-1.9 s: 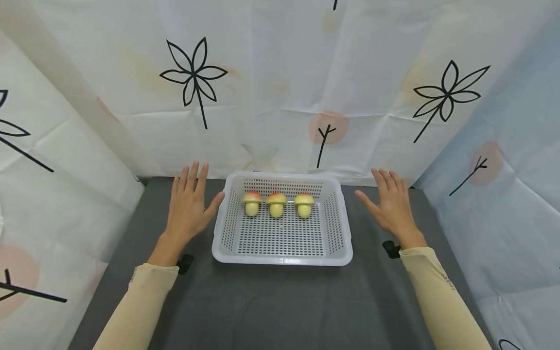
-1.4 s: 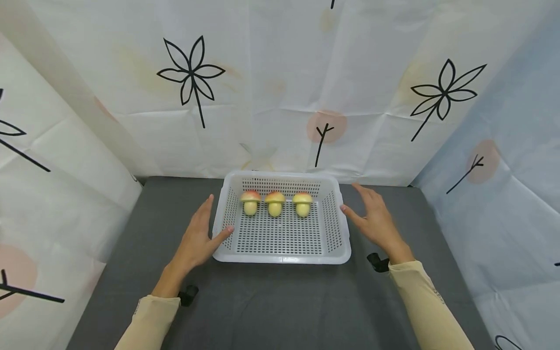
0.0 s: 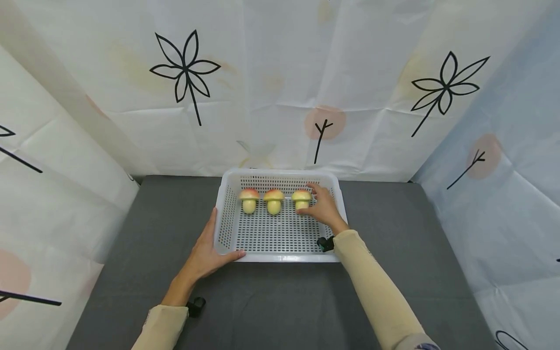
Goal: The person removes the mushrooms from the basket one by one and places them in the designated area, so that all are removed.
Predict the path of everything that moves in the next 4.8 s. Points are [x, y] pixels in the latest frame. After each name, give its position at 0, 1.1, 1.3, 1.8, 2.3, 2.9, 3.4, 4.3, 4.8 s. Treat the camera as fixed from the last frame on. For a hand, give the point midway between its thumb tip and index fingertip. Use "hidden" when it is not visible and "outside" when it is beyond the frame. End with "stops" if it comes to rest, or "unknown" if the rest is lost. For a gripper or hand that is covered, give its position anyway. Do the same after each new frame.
yellow toy mushroom with reddish cap: [302, 200] [300, 201] [301, 202] [301, 204] [300, 203] [297, 199] [299, 195] [328, 197] [356, 197]
right hand: [300, 198] [301, 203] [301, 204] [299, 206] [300, 206] [296, 202] [296, 197] [327, 198] [354, 199]

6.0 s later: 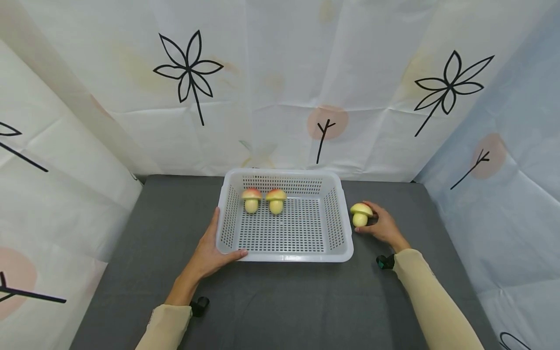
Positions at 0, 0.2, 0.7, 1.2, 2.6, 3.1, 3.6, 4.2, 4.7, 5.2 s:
right hand: [360, 216] [360, 216] [360, 216] [358, 216] [361, 213] [364, 201] [346, 190] [306, 188] [285, 191] [276, 197]

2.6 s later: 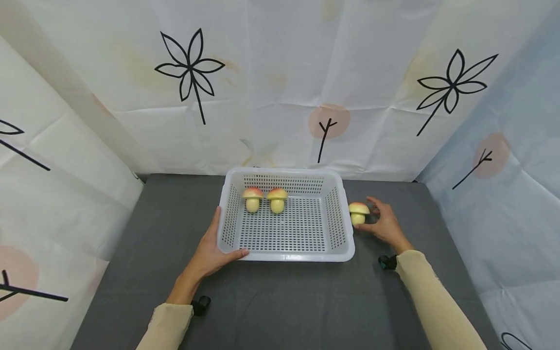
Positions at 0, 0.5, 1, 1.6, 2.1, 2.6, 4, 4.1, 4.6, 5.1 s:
right hand: [362, 212] [365, 201] [347, 190] [307, 188] [286, 191] [277, 196] [276, 201] [276, 201] [275, 201] [278, 196]

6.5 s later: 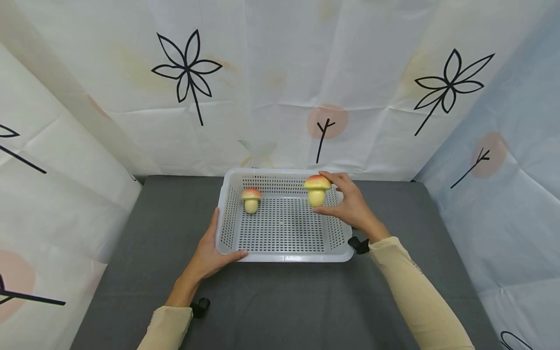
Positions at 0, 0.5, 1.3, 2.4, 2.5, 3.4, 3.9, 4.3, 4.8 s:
yellow toy mushroom with reddish cap: [317, 190] [340, 190] [374, 190] [386, 206] [386, 208] [380, 216] stops
right hand: [315, 193] [340, 192] [374, 192] [387, 208] [387, 210] [380, 217] stops

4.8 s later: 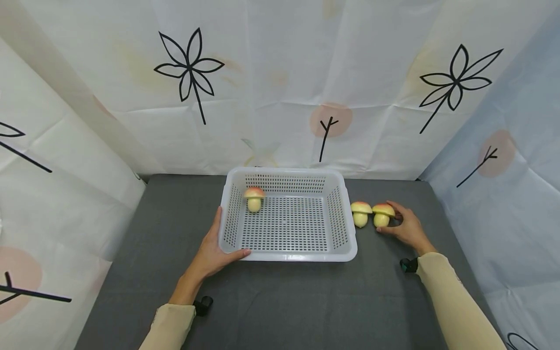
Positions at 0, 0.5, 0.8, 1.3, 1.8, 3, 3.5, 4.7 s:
right hand: [384, 216] [385, 212] [386, 207] [380, 199] [365, 191] [311, 188] [294, 190] [254, 197]

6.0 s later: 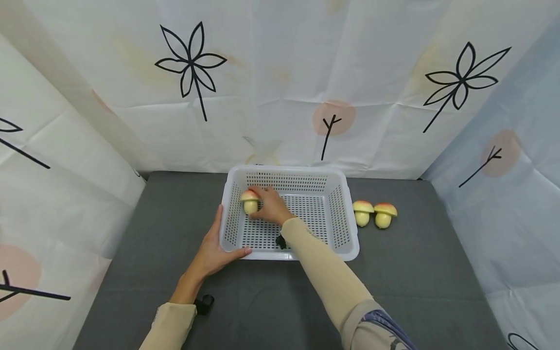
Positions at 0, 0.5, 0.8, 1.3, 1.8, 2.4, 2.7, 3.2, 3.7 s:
yellow toy mushroom with reddish cap: [250, 201] [250, 202] [251, 201] [259, 201] [268, 199] [285, 195] [296, 195] [315, 195] [337, 194]
right hand: [247, 202] [246, 203] [248, 203] [254, 203] [263, 202] [282, 198] [292, 198] [311, 198] [333, 198]

